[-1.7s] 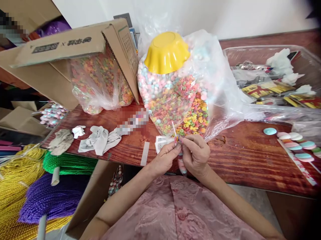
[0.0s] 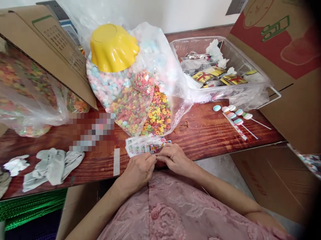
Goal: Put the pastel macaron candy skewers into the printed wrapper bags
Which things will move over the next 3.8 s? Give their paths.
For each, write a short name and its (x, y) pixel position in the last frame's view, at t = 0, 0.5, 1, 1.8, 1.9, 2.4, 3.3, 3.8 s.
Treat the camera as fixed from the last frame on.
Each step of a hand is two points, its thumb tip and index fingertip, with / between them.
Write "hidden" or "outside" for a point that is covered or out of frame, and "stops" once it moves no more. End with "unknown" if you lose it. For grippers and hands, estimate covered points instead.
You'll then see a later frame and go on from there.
pastel macaron candy skewer: (136, 174) (135, 168) (136, 162) (139, 167) (140, 170) (152, 167) (137, 169) hidden
printed wrapper bag: (137, 173) (136, 166) (136, 161) (140, 166) (141, 168) (153, 165) (138, 166) hidden
gold twist tie: hidden hidden hidden hidden (175, 139) (166, 149) (153, 157) (151, 153)
left hand: (154, 161)/(155, 167) (144, 151)/(144, 157) (141, 146)/(140, 149) (146, 151)/(145, 154) (147, 153)/(146, 156) (159, 152)/(160, 154) (142, 149)/(145, 152) (153, 151)/(153, 155)
right hand: (158, 157)/(160, 163) (179, 130)/(179, 132) (180, 133)/(182, 135) (183, 134)/(179, 137) (179, 134)/(177, 138) (172, 150)/(168, 151) (157, 157)/(153, 161) (160, 152)/(149, 152)

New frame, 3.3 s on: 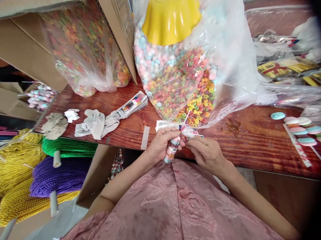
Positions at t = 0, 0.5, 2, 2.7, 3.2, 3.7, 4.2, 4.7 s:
pastel macaron candy skewer: (172, 150) hidden (170, 166) (180, 130) (183, 134) (183, 152) (159, 136) hidden
printed wrapper bag: (173, 148) hidden (172, 166) (181, 133) (181, 135) (183, 151) (160, 137) hidden
gold twist tie: (185, 144) (188, 140) (193, 158) hidden hidden hidden hidden hidden
left hand: (182, 133)/(181, 137) (190, 139)/(188, 143) (192, 173)/(188, 168) (190, 146)/(187, 145) (180, 125)/(186, 121) (179, 138)/(180, 131) (163, 143)/(170, 143) (107, 176)/(108, 177)
right hand: (191, 146)/(184, 148) (199, 142)/(188, 139) (206, 175)/(194, 172) (193, 138)/(193, 142) (177, 142)/(174, 146) (176, 131)/(175, 129) (162, 141)/(170, 143) (185, 148)/(182, 145)

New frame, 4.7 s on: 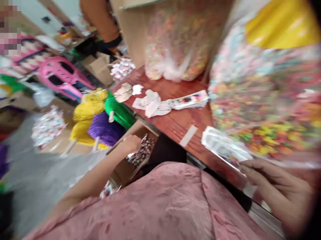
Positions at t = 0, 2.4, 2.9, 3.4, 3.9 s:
pink and blue macaron candy skewer: hidden outside outside outside (302, 181)
left hand: (141, 147)/(141, 148) (232, 151)/(225, 155) (230, 152)/(227, 155) (233, 153)/(229, 152) (233, 155)/(227, 157)
right hand: (243, 169)/(241, 163) outside outside outside/(318, 213) outside/(299, 202)

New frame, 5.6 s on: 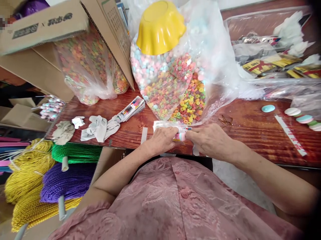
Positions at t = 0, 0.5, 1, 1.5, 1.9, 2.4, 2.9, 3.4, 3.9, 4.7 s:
pink and blue macaron candy skewer: (180, 136) (171, 139) (160, 142) (167, 128) (170, 135) (164, 142) (172, 147) (180, 151) (171, 149) (164, 144)
printed wrapper bag: (178, 136) (179, 124) (163, 139) (167, 128) (170, 133) (165, 141) (167, 144) (170, 146) (172, 148) (166, 143)
left hand: (181, 142)/(176, 137) (187, 128)/(187, 128) (171, 124)/(173, 131) unknown
right hand: (193, 139)/(189, 141) (184, 118)/(173, 117) (178, 112)/(162, 110) (170, 116)/(171, 118) (174, 118)/(172, 119) (183, 124)/(174, 120) (179, 141)/(178, 144) (191, 142)/(191, 146) (220, 122)/(218, 126) (175, 134)/(174, 124)

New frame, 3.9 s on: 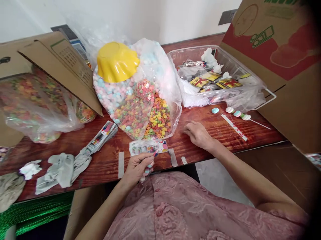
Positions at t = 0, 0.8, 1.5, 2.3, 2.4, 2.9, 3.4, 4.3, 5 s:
pink and blue macaron candy skewer: (147, 171) (140, 167) (143, 176) (146, 178) (146, 178) (140, 181) (139, 188) (145, 185) (140, 146)
printed wrapper bag: (148, 169) (140, 165) (145, 175) (148, 177) (148, 177) (142, 180) (141, 187) (146, 184) (141, 146)
gold twist tie: hidden hidden hidden hidden hidden (152, 164) (151, 176) hidden hidden
left hand: (156, 156)/(155, 160) (144, 155)/(144, 163) (153, 169)/(151, 173) (160, 174)/(158, 178) (160, 173)/(158, 177) (152, 174)/(149, 179) (149, 181)/(152, 181) (143, 188)/(153, 183) (147, 153)/(154, 153)
right hand: (186, 130)/(185, 134) (149, 153)/(145, 144) (156, 165)/(158, 169) (162, 167)/(157, 165) (159, 168)/(161, 170) (156, 154)/(154, 157) (153, 174)/(149, 180) unknown

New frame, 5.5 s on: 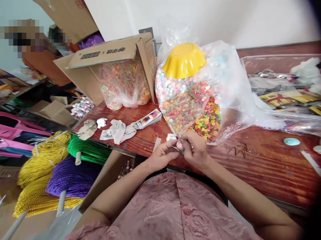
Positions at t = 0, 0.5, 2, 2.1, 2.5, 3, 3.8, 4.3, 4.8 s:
pink and blue macaron candy skewer: (180, 145) (128, 174) hidden hidden hidden hidden hidden hidden hidden
printed wrapper bag: (180, 145) (129, 173) hidden hidden hidden hidden hidden hidden hidden
white, blue and green macaron candy skewer: (318, 150) hidden hidden (279, 166) (261, 170) (241, 164) (211, 153) (211, 150) (209, 154)
left hand: (182, 154)/(185, 146) (128, 178)/(127, 182) (188, 145)/(186, 148) (189, 145)/(186, 148) (186, 145)/(186, 150) (186, 146)/(187, 149) (188, 148)/(186, 150) (186, 147)/(187, 153) (188, 148)/(188, 151)
right hand: (182, 141)/(181, 146) (159, 164)/(154, 165) unknown

